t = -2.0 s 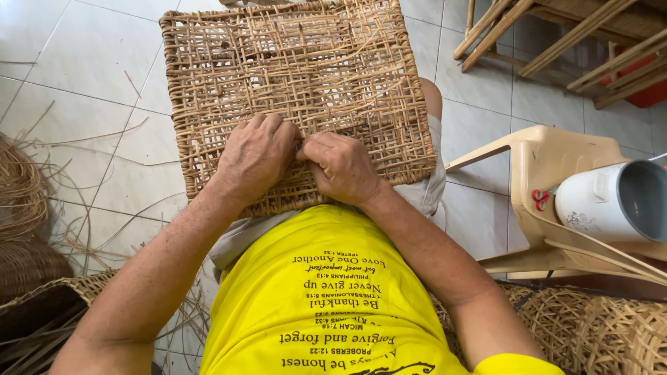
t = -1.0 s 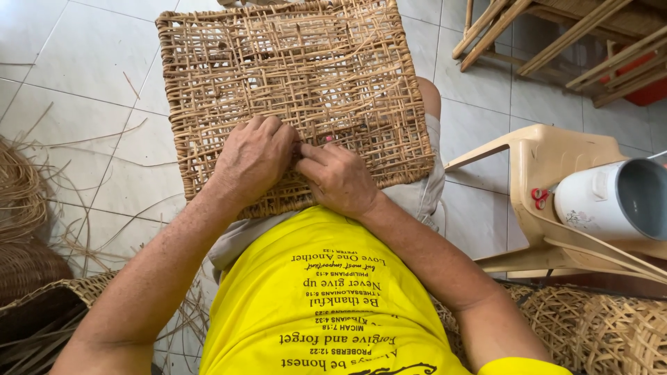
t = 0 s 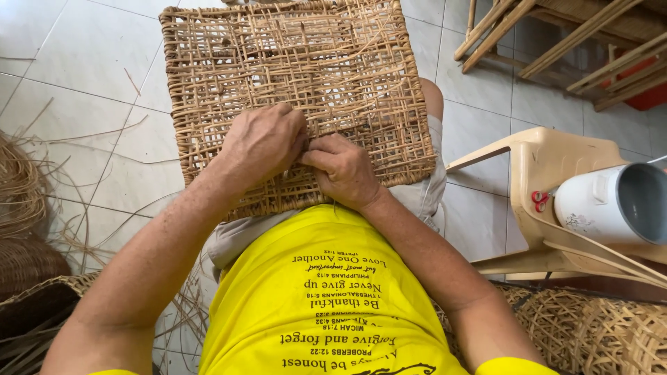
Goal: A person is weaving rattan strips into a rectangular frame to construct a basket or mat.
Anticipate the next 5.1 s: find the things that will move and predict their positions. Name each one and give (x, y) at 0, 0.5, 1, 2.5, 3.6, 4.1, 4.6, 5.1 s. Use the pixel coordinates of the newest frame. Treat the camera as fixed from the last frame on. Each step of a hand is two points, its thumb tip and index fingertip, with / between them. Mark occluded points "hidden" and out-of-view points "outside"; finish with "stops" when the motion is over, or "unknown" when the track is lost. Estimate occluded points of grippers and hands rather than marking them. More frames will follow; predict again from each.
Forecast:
short brown rattan strip: (301, 152) (298, 134) (297, 124) (288, 95) (305, 99) (295, 97) (300, 104) (295, 101)
left hand: (300, 133)/(292, 139) (287, 114)/(280, 116) (291, 109)/(296, 100) (275, 68)/(279, 65) (295, 162)/(294, 142) (295, 163)/(294, 143) (272, 138)/(275, 127) (291, 143)/(292, 126)
right hand: (309, 155)/(301, 162) (312, 159)/(306, 154) (290, 166)/(293, 154) (284, 127)/(295, 123) (301, 92)/(314, 108) (288, 92)/(305, 106) (292, 87)/(297, 99) (287, 80)/(287, 77)

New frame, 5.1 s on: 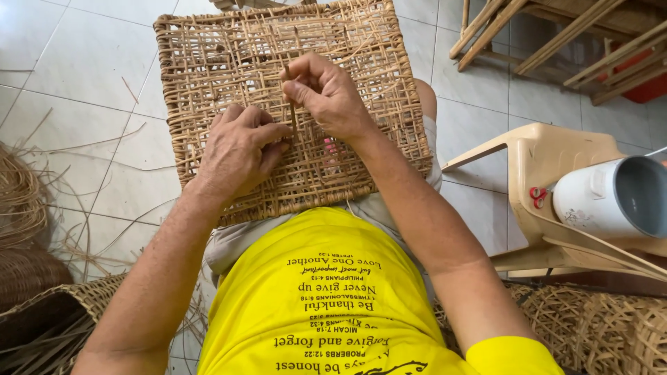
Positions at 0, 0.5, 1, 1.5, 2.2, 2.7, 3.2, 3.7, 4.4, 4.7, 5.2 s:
short brown rattan strip: (292, 106) (297, 113) (296, 111) (304, 116) (306, 117) (302, 125) (295, 129) (298, 133) (299, 142) stops
left hand: (289, 148)/(290, 131) (283, 129)/(286, 119) (282, 130)/(286, 127) (286, 129)/(287, 128) (283, 122)/(270, 125) (292, 122)/(282, 131) (287, 127)/(282, 127) (281, 127)/(278, 124) (290, 139)/(298, 134) (292, 124)/(296, 124) (294, 127)/(293, 127)
right hand: (284, 86)/(284, 83) (301, 110)/(286, 85) (292, 90)/(278, 85) (307, 106)/(297, 96) (317, 120)/(311, 116) (309, 128)/(303, 123) (304, 130)/(298, 136) (307, 128)/(301, 134) (306, 137)/(301, 140) (306, 128)/(300, 138) (306, 135)/(303, 142)

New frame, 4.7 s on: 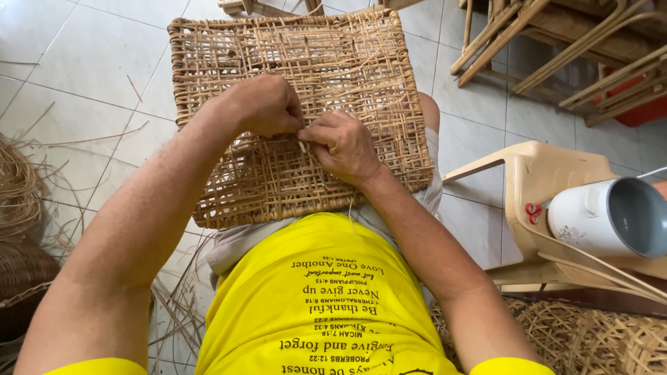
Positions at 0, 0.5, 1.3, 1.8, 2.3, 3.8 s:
short brown rattan strip: (301, 142) (303, 145) (302, 135) (298, 128) (297, 112) (304, 114)
left hand: (296, 128)/(299, 129) (297, 132)/(296, 131) (290, 118)/(281, 119) (293, 107)/(283, 107) (293, 93)/(281, 91) (298, 183)/(305, 165)
right hand: (310, 132)/(303, 142) (309, 139)/(306, 146) (309, 138)/(313, 133) (295, 137)/(305, 139) (294, 140)/(303, 123) (290, 99)/(305, 109)

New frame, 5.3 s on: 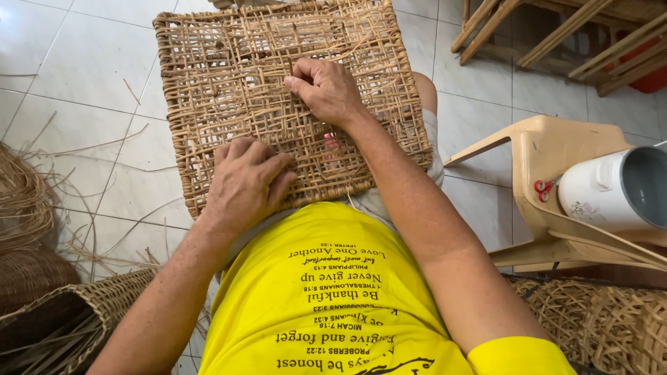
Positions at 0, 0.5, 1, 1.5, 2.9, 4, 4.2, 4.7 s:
left hand: (294, 176)/(288, 159) (292, 164)/(278, 160) (286, 170)/(280, 169) (261, 200)/(264, 177) (290, 153)/(281, 162) (280, 145)/(275, 151) (283, 153)/(279, 160) (278, 152)/(276, 154)

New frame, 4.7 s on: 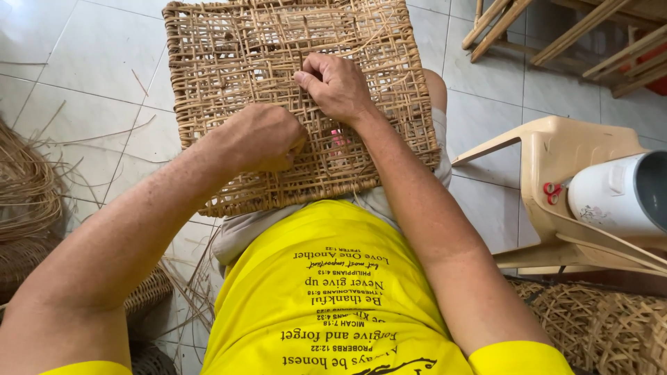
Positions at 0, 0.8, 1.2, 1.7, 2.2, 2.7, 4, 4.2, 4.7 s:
left hand: (285, 147)/(283, 149) (311, 144)/(306, 132) (296, 137)/(302, 141) (307, 156)/(299, 149) (303, 165)/(305, 159) (301, 165)/(309, 158) (301, 198)/(305, 166) (296, 192)/(304, 167) (277, 139)/(280, 128)

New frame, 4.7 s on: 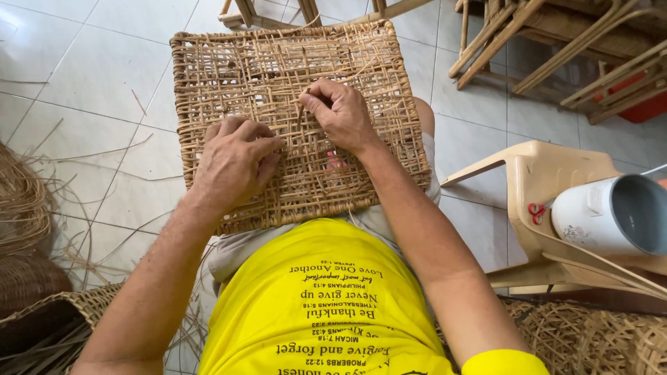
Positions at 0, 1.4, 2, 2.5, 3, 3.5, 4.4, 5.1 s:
short brown rattan strip: (300, 115) (297, 109) (297, 107) (294, 107) (294, 106) (299, 104) (289, 97) (287, 98)
left hand: (275, 159)/(279, 149) (269, 146)/(282, 145) (288, 120)/(293, 112) (278, 110)/(281, 102) (273, 99)/(279, 92) (282, 121)/(289, 116) (289, 101)/(284, 98) (274, 97)/(269, 100)
right hand: (298, 96)/(303, 108) (294, 90)/(296, 100) (294, 90)/(296, 99) (294, 93)/(296, 99) (291, 95)/(287, 92) (296, 86)/(290, 77) (288, 108)/(289, 88) (295, 107)/(286, 83)

